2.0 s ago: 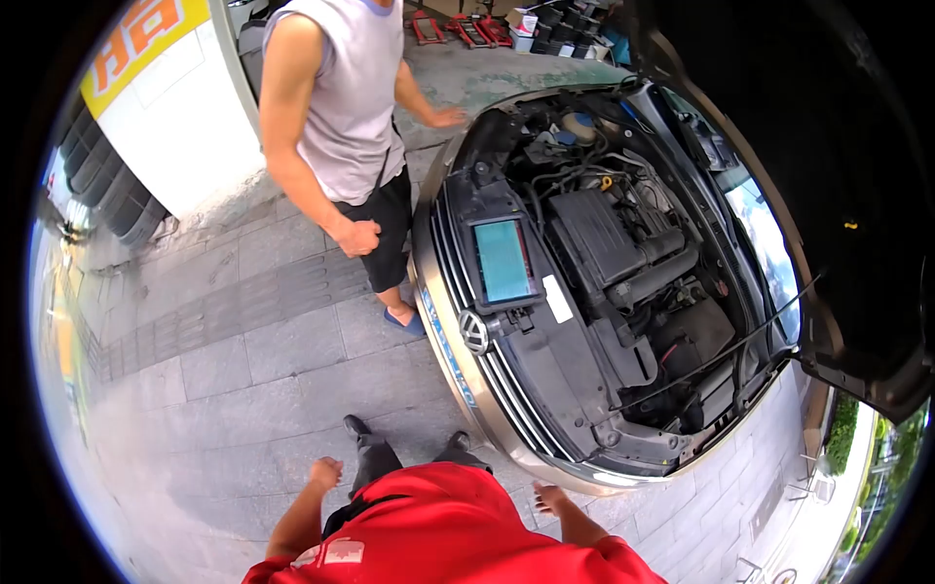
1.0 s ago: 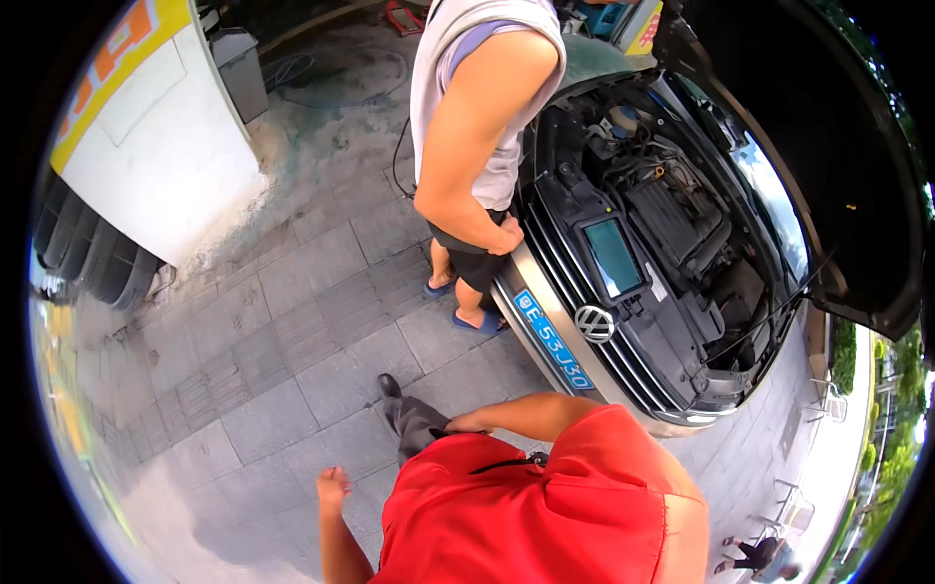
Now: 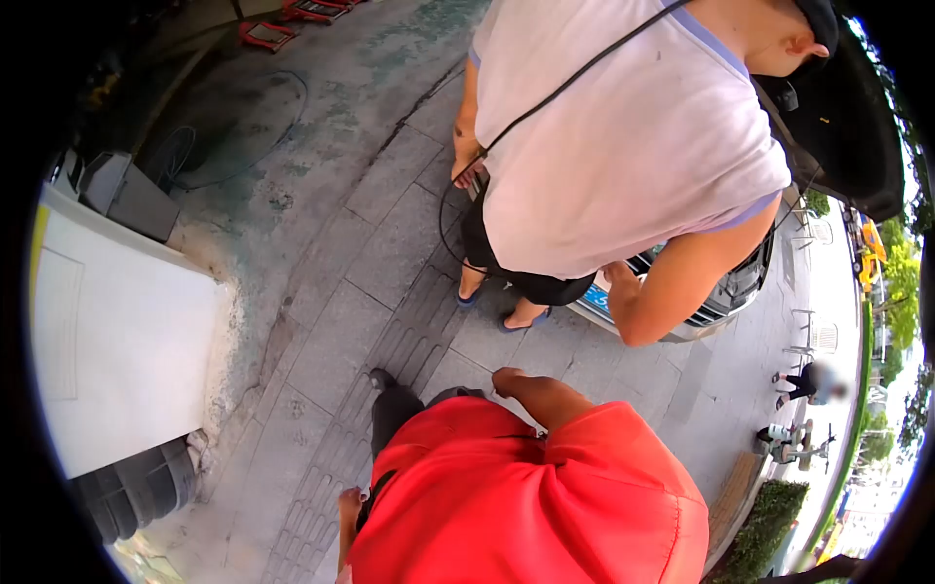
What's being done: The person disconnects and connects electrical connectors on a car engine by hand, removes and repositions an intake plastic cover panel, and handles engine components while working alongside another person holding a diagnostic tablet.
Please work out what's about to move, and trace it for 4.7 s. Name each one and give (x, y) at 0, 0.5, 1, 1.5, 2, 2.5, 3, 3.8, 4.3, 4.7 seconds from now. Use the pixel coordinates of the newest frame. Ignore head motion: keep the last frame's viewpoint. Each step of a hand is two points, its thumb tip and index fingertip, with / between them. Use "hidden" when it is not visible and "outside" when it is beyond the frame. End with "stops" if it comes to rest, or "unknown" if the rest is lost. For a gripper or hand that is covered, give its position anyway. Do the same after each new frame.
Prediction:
left hand: (361, 488)/(356, 494) (266, 335)/(267, 342) (248, 269)/(248, 275) (314, 154)/(312, 158) (319, 94)/(316, 97) (358, 83)/(354, 85) (393, 50)/(388, 49) (566, 38)/(569, 27) (572, 38)/(577, 28) (577, 41)/(582, 30)
right hand: (500, 395)/(503, 391) (434, 351)/(439, 351) (405, 227)/(411, 231) unknown

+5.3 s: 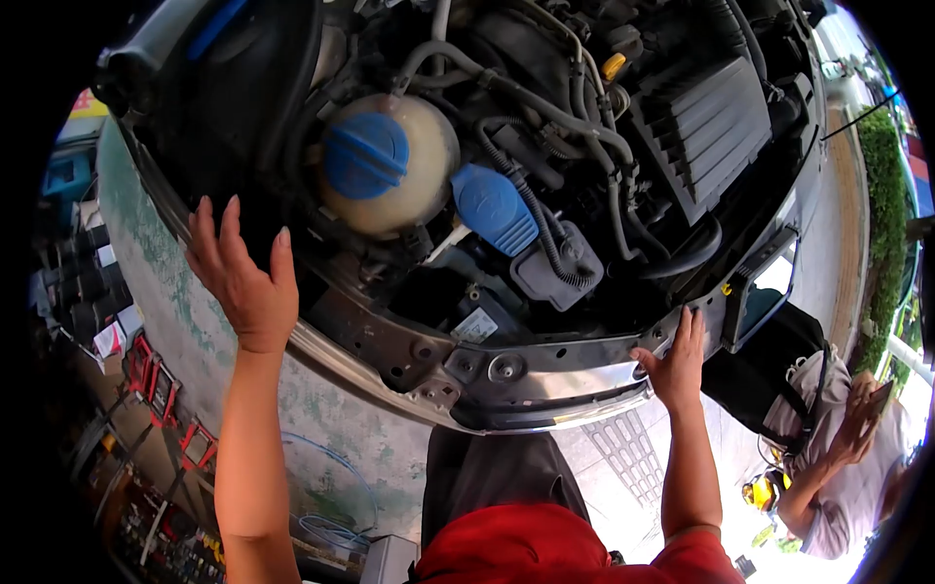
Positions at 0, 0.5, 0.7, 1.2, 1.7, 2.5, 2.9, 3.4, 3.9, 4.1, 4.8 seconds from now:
left hand: (277, 230)/(234, 196) (280, 236)/(240, 198) (281, 234)/(240, 198) (290, 233)/(249, 191) (294, 226)/(251, 180) (300, 229)/(259, 179) (294, 234)/(259, 183) (289, 236)/(256, 187) (307, 219)/(264, 171) stops

